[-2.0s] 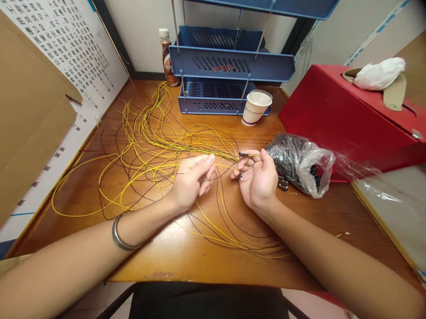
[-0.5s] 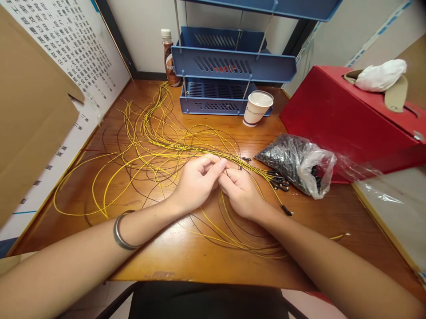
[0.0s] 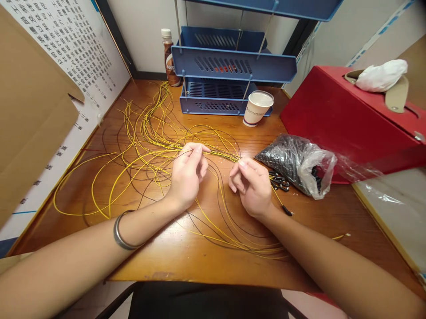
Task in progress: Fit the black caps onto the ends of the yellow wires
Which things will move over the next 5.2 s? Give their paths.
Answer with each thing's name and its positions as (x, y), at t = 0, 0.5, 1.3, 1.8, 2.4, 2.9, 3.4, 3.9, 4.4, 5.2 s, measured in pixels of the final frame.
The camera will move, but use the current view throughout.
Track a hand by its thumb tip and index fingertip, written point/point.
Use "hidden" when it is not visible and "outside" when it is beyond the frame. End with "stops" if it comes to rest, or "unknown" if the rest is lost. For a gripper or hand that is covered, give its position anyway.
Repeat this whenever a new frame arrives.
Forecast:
yellow and black wire: (220, 155) (225, 159) (221, 157) (186, 137) (157, 98) hidden hidden hidden hidden hidden
yellow and black wire: hidden hidden hidden hidden hidden hidden (244, 230) (230, 204) (256, 221) (237, 199)
left hand: (204, 144)/(207, 153) (225, 157)/(231, 163) (223, 154)/(228, 168) (177, 110)/(193, 128) (146, 72)/(158, 93) (239, 205)/(231, 197) (242, 228)/(233, 225) (199, 201)/(191, 202) (223, 201)/(217, 201) (254, 191)/(246, 208)
right hand: (238, 161)/(232, 177) (239, 149)/(231, 172) (232, 155)/(226, 157) (238, 152)/(233, 147) (236, 152)/(242, 141) (244, 155)/(241, 176) (258, 143)/(268, 155) (268, 213)/(272, 207) (260, 225)/(285, 242) (245, 195)/(250, 205)

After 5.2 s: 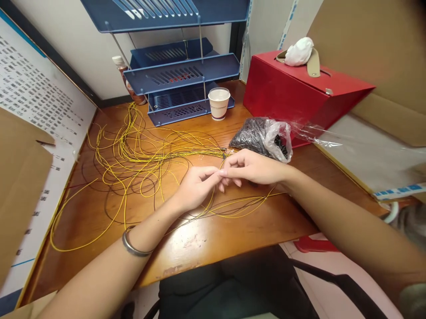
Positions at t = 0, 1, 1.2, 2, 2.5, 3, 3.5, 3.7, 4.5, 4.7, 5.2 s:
yellow and black wire: (216, 184) (225, 177) (227, 178) (227, 183) (221, 179) (225, 179) stops
left hand: (228, 173)/(227, 190) (220, 162)/(218, 177) (221, 147)/(221, 158) (220, 160)/(216, 175) (216, 152)/(222, 163) (223, 157)/(226, 167) (223, 157)/(224, 171) (225, 159)/(225, 171) (226, 162)/(228, 169) stops
right hand: (219, 178)/(229, 186) (219, 155)/(223, 159) (219, 158)/(223, 159) (216, 169)/(221, 170) (217, 162)/(224, 166) (223, 156)/(220, 157) (220, 153)/(222, 158) stops

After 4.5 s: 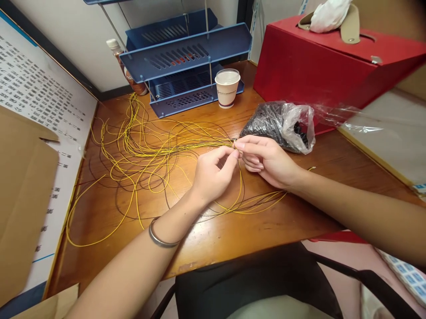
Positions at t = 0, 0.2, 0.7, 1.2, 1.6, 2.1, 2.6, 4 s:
yellow and black wire: (240, 175) (240, 175) (240, 175) (239, 174) (239, 174) (238, 173) (237, 173) (240, 159)

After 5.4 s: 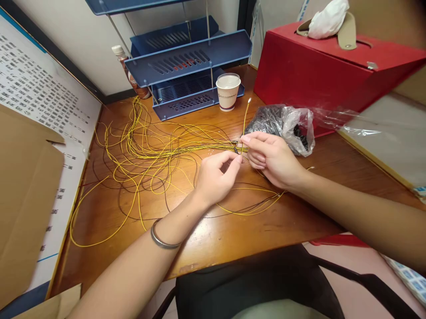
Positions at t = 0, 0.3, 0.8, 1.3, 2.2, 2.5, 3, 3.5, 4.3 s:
yellow and black wire: (242, 158) (241, 157) (242, 159) (243, 150) (239, 148) (238, 152) (240, 147) (243, 147) (241, 150)
right hand: (239, 139)/(244, 145) (237, 139)/(243, 147) (237, 140)/(241, 147) (241, 135)/(242, 143) (244, 130)/(243, 144) (233, 145)/(238, 152) (239, 132)/(247, 146) (246, 124)/(251, 138) (238, 134)/(243, 148)

